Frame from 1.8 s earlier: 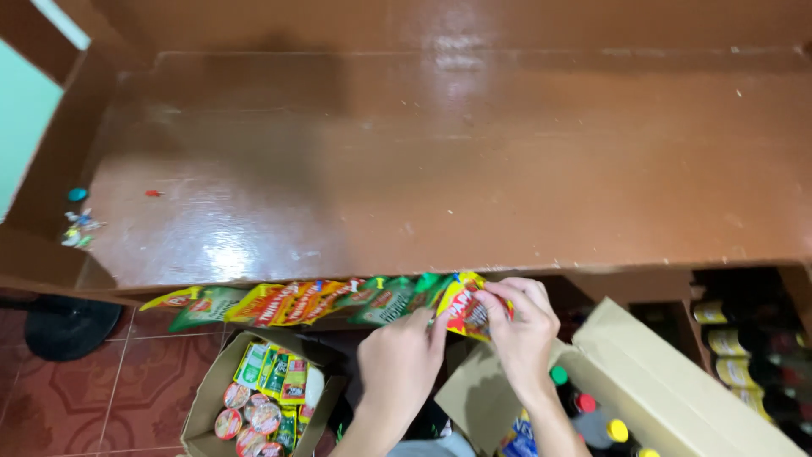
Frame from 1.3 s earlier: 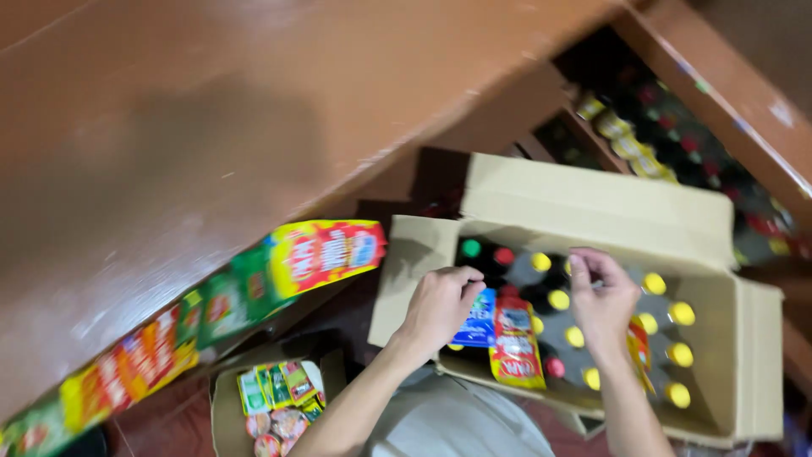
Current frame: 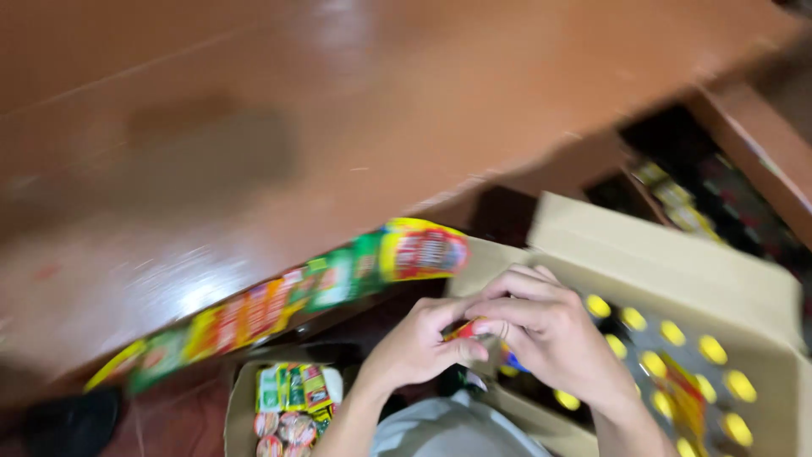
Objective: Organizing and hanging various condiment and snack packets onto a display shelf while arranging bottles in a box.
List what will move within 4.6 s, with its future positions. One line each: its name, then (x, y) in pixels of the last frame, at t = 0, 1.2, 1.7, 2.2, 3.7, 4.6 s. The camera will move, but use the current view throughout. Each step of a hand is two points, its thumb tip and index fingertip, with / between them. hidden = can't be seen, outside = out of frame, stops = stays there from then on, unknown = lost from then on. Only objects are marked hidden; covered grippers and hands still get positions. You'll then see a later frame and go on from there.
Papa banana ketchup pouch: (462, 331) (149, 399) (219, 361) (381, 319) (427, 258) (427, 260)
green push pin: hidden hidden (240, 278) (408, 270) (410, 221) (412, 232)
left hand: (491, 354)/(497, 307) (93, 403)/(118, 382) (160, 356)/(188, 337) (343, 318)/(366, 304) (409, 244)/(405, 241) (405, 244)/(399, 241)
right hand: (488, 329)/(477, 315) (64, 324)/(55, 319) (234, 292)/(233, 285) (410, 282)/(412, 274) (418, 227)/(416, 222) (420, 224)/(425, 217)

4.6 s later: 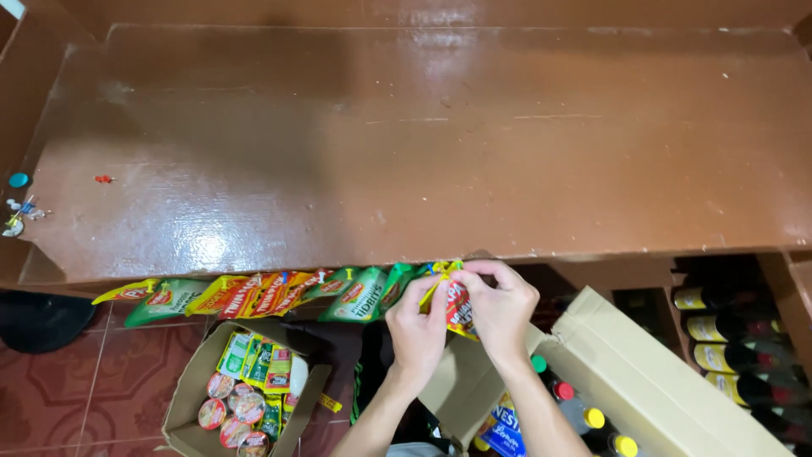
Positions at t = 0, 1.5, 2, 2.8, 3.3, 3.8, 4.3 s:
blue Nestea sachet: (504, 429) (518, 409) (528, 419) (442, 388) (255, 361) (216, 335) (264, 345)
red push pin: (104, 179) (104, 179) (104, 179) (104, 179) (104, 179) (134, 234) (172, 301)
green push pin: (450, 273) (451, 255) stops
left hand: (441, 284)/(436, 278) (552, 392)/(570, 371) (575, 425)/(585, 403) (441, 369)/(450, 359) (171, 377)/(203, 342) (132, 338)/(155, 312) (192, 330)/(213, 315)
right hand: (464, 270)/(471, 266) (591, 443)/(591, 431) (537, 430)/(540, 421) (506, 401)/(501, 386) (224, 345)/(232, 335) (142, 211)/(145, 189) (212, 296)/(209, 290)

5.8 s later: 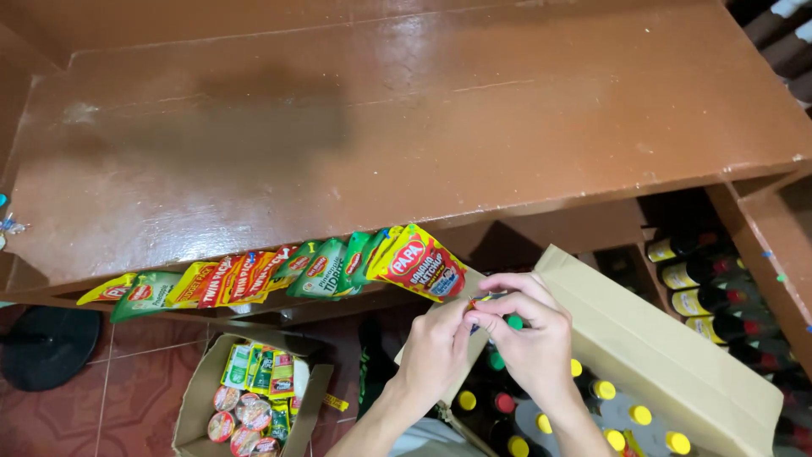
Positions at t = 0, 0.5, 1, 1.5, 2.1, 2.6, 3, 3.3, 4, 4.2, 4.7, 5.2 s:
blue Nestea sachet: (476, 314) (451, 285) (453, 279) (449, 277) (444, 277) (444, 275) (443, 273) (444, 262) (454, 250) stops
yellow Star margarine twin pack: (636, 456) (636, 456) (636, 456) (636, 456) (636, 456) (636, 456) (636, 456) (636, 456) (636, 456) (631, 449) (627, 432) (557, 355)
red push pin: (473, 302) (451, 252) (436, 236) (432, 235) (429, 233) (428, 229) (429, 230) hidden hidden hidden hidden hidden
left hand: (470, 316)/(477, 301) (450, 276)/(441, 262) (440, 261)/(437, 252) (436, 261)/(434, 253) (432, 263)/(430, 254) (431, 262)/(429, 254) (429, 263)/(426, 257) (423, 283)/(410, 291) (555, 376)/(551, 377) (595, 393)/(604, 391) outside/(638, 443) (543, 333)/(551, 336)
right hand: (473, 315)/(480, 305) (456, 267)/(463, 259) (441, 249)/(446, 239) (441, 249)/(444, 240) (437, 250)/(441, 241) (437, 246)/(443, 239) (437, 244)/(447, 238) (443, 247)/(471, 242) (684, 404)/(669, 414) (663, 441)/(667, 441) (634, 455)/(644, 456) (583, 381)/(600, 376)

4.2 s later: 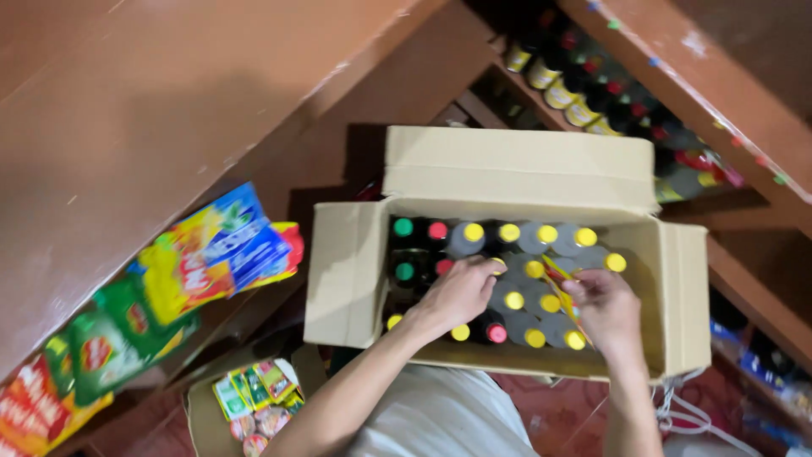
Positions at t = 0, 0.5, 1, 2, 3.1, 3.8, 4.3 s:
yellow Star margarine twin pack: (562, 292) (558, 280) (417, 282) outside outside (221, 375) (270, 313)
blue push pin: hidden hidden hidden hidden (26, 446) (246, 324) (265, 261)
left hand: (493, 279)/(502, 271) (558, 311)/(554, 295) (390, 275)/(405, 268) outside outside (219, 345)/(230, 332) (253, 283)/(252, 276)
right hand: (575, 280)/(580, 277) (552, 310)/(561, 305) (426, 317)/(436, 306) outside (46, 448)/(28, 445) (260, 334)/(252, 326) (278, 264)/(273, 256)

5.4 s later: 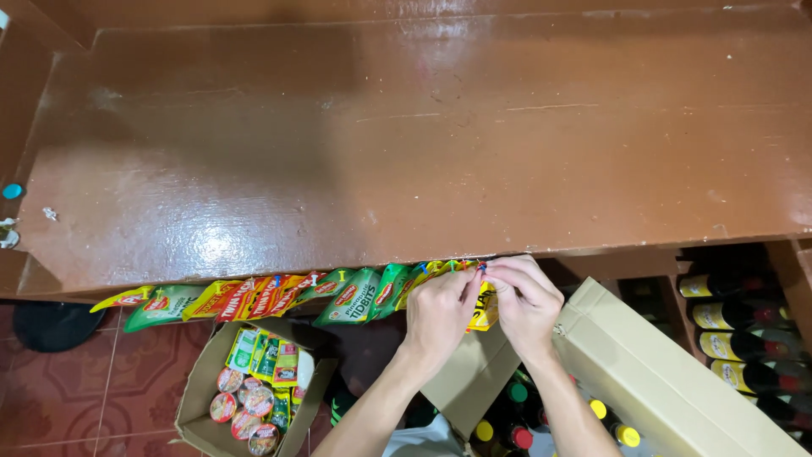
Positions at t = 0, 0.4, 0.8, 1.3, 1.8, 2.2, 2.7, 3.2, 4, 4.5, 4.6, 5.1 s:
yellow Star margarine twin pack: (482, 306) (480, 299) (470, 294) (479, 293) (486, 280) (468, 293) (461, 291) (463, 293) (463, 288) (472, 273) stops
left hand: (478, 276)/(472, 275) (474, 280)/(469, 275) (459, 280)/(456, 274) (463, 279)/(460, 275) (462, 281)/(461, 272) (454, 282)/(459, 269) (456, 286)/(461, 266) (455, 288)/(462, 268) (459, 297)/(461, 266) (505, 364)/(507, 353) (531, 376)/(532, 367) outside
right hand: (490, 272)/(492, 270) (485, 269)/(488, 267) (485, 270)/(485, 264) (507, 276)/(511, 260) (464, 267)/(475, 282) (472, 265)/(470, 277) (479, 270)/(482, 278) (481, 276)/(473, 287) (473, 274)/(482, 283) (525, 295)/(518, 299) (567, 330)/(559, 331) outside

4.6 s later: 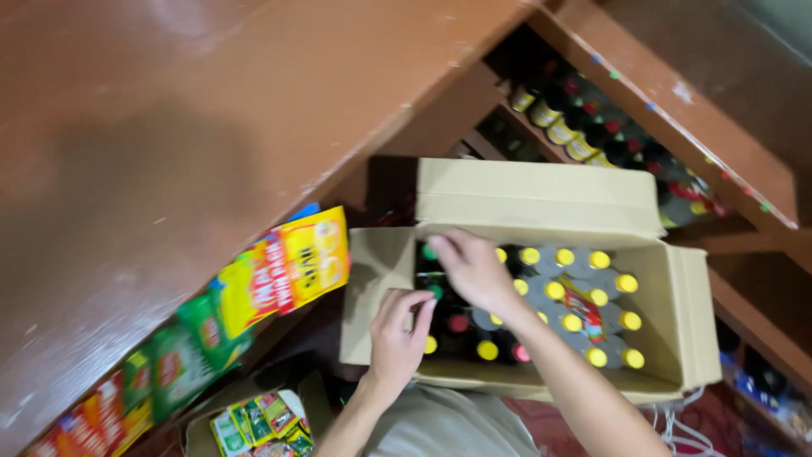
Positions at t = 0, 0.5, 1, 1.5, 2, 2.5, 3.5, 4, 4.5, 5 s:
Papa banana ketchup pouch: (582, 310) (582, 312) (530, 271) (321, 361) outside outside outside (258, 354) (349, 295) (334, 256)
clear push pin: outside outside outside outside hidden hidden outside (223, 309) (341, 255) (304, 235)
left hand: (430, 302)/(425, 294) (556, 324)/(567, 317) (515, 276)/(521, 274) (268, 332)/(271, 297) outside outside (49, 455)/(79, 410) (236, 339)/(254, 303) (345, 286)/(341, 262) (322, 255)/(311, 242)
right hand: (436, 241)/(436, 244) (588, 320)/(595, 311) (514, 318)/(516, 301) (343, 399)/(329, 329) outside outside (63, 381)/(52, 372) (274, 292)/(274, 281) (365, 258)/(367, 250) (328, 229)/(329, 220)

